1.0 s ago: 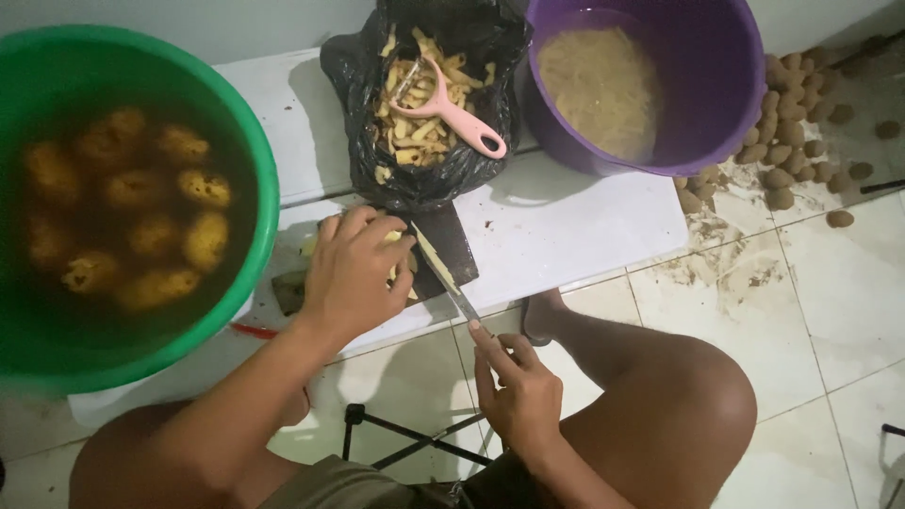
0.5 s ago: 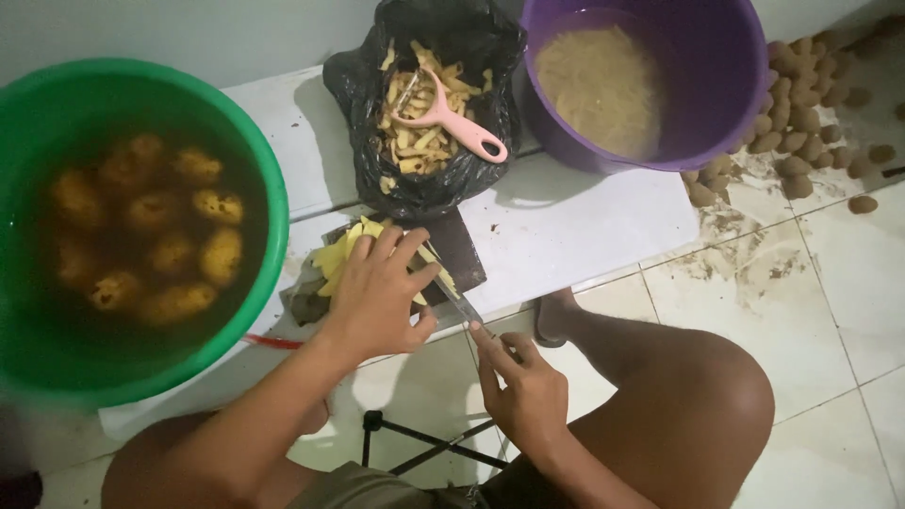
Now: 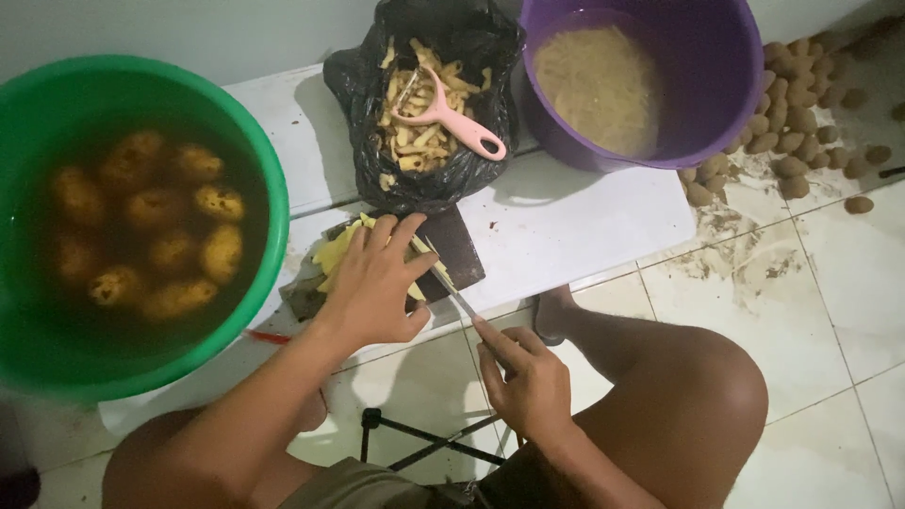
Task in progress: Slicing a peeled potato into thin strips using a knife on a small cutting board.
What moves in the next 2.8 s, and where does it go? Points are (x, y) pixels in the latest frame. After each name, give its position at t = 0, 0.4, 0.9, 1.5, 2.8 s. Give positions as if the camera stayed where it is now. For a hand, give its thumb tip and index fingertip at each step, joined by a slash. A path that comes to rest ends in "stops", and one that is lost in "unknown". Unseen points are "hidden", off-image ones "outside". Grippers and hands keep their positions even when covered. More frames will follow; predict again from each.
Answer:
kitchen knife: (462, 304) (470, 296) (474, 294) stops
left hand: (424, 307)/(432, 258) (414, 277)/(428, 232) (424, 307)/(438, 262) (425, 294)/(432, 218) (385, 255)/(399, 253)
right hand: (485, 350)/(475, 321) (495, 334)/(489, 303) (499, 337)/(484, 317) (495, 340)/(493, 311) (497, 339)/(493, 309)

